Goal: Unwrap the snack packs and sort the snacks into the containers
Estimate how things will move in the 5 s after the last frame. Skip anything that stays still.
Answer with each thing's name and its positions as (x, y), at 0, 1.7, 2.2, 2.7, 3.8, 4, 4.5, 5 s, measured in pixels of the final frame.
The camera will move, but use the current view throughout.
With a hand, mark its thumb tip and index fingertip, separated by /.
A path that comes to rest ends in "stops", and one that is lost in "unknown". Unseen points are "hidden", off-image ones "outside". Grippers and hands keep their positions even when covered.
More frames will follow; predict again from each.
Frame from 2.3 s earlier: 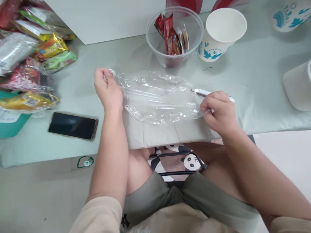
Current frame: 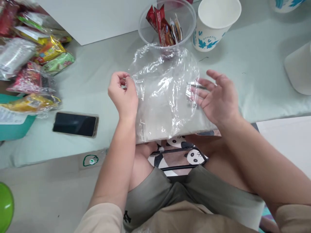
clear plastic wrap: hidden (153, 77) (145, 79) (163, 91) (174, 93) (171, 88) (168, 91) (166, 96)
right hand: (209, 76)/(204, 73) (186, 94)/(188, 86) (193, 90)/(197, 96) (196, 83)/(199, 70) (203, 86)/(210, 81) (211, 86)/(220, 81) (204, 95)/(208, 90) (200, 98)/(205, 94)

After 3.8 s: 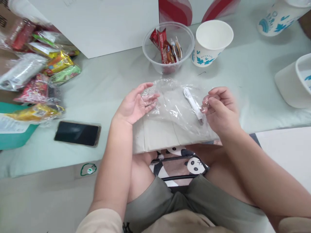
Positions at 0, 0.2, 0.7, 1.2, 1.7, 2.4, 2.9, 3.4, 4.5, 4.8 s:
clear plastic wrap: (176, 106) (173, 102) (170, 103) (168, 108) (168, 110) (165, 108) (168, 108) (172, 109) stops
left hand: (147, 84)/(154, 85) (131, 77)/(139, 85) (137, 81)/(138, 87) (133, 79)/(136, 90) (137, 87)/(137, 93) (124, 77)/(127, 88) (122, 71)/(126, 88) (142, 95)/(131, 100) (139, 96)/(127, 99) (141, 98)/(133, 99)
right hand: (204, 100)/(210, 96) (210, 101)/(219, 97) (204, 108)/(208, 104) (201, 110)/(205, 107) (202, 113)/(204, 111) (204, 109)/(206, 107) (211, 105)/(216, 101) (214, 104)/(218, 101) (214, 103)/(215, 100) (214, 104)/(215, 100)

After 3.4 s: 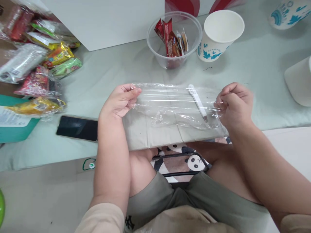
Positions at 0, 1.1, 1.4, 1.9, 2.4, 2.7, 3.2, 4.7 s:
clear plastic wrap: (176, 105) (175, 107) (175, 107) (177, 105) (180, 102) stops
left hand: (145, 90)/(134, 94) (142, 91)/(129, 94) (144, 93)/(135, 94) (145, 96)/(142, 99) (148, 90)/(139, 91) (148, 90)/(136, 90) (148, 89)/(136, 91) (141, 86)/(134, 88)
right hand: (220, 100)/(224, 97) (220, 99)/(222, 96) (220, 100)/(221, 96) (221, 99)/(222, 96) (226, 96)/(230, 91) (228, 95)/(231, 89) (226, 94)/(230, 88) (224, 94)/(227, 89)

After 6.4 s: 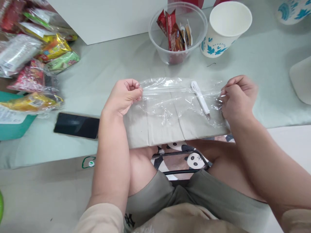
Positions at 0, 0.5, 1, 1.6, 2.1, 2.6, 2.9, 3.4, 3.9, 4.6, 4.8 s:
clear plastic wrap: (181, 101) (182, 101) (180, 99) (180, 94) (170, 85) (176, 93) (176, 87) (183, 99) (179, 98) (177, 101) (173, 98)
left hand: (147, 94)/(139, 90) (143, 94)/(147, 90) (143, 93)/(139, 93) (146, 82)/(143, 84) (143, 76)/(137, 65) (137, 77)/(134, 74) (143, 88)/(141, 78) (135, 67)/(124, 72) (157, 98)/(152, 91) (145, 85)/(140, 84) (145, 88)/(138, 78)
right hand: (227, 92)/(229, 87) (227, 92)/(229, 87) (227, 92)/(228, 87) (228, 87)/(232, 83) (206, 95)/(213, 79) (220, 86)/(225, 74) (212, 97)/(215, 81) (238, 85)/(236, 97) (211, 93)/(220, 94) (218, 91)/(212, 109) (201, 110)/(207, 103)

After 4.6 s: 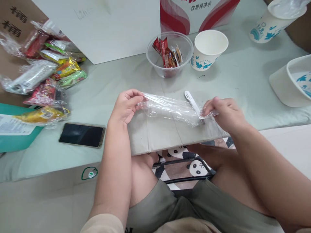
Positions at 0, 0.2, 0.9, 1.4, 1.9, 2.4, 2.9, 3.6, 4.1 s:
clear plastic wrap: (173, 109) (170, 106) (165, 111) (169, 114) (198, 105) (182, 113) (194, 110) (181, 113) (173, 100)
left hand: (144, 96)/(140, 96) (145, 98)/(138, 90) (150, 96)/(136, 83) (154, 98)/(155, 98) (180, 117)/(177, 122) (179, 101)/(188, 105) (194, 117)/(184, 123) (193, 118)/(187, 113) (179, 97)/(172, 98)
right hand: (207, 99)/(204, 114) (195, 115)/(200, 110) (188, 131)/(185, 121) (186, 135)/(172, 137) (211, 94)/(204, 89) (184, 136)/(185, 144) (199, 116)/(197, 127) (186, 117)/(190, 129) (173, 103)/(169, 98)

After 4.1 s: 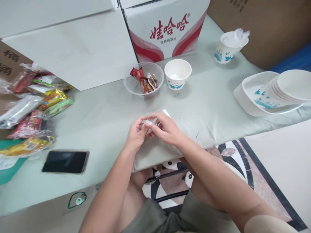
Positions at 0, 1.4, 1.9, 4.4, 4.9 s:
white utility knife: (167, 114) (167, 114) (167, 114) hidden (174, 122)
white paper cup with blue print: (177, 74) (229, 63) (237, 61) (191, 73) (191, 73)
yellow snack pack in plastic wrap: (27, 147) hidden hidden (130, 122) (147, 118)
left hand: (151, 122)/(151, 119) (219, 71)/(218, 78) (228, 71)/(226, 77) (110, 126)/(106, 117) (145, 118)/(140, 110)
right hand: (149, 126)/(146, 121) (177, 111)/(179, 111) (181, 110)/(184, 112) (130, 130)/(131, 120) (173, 122)/(175, 117)

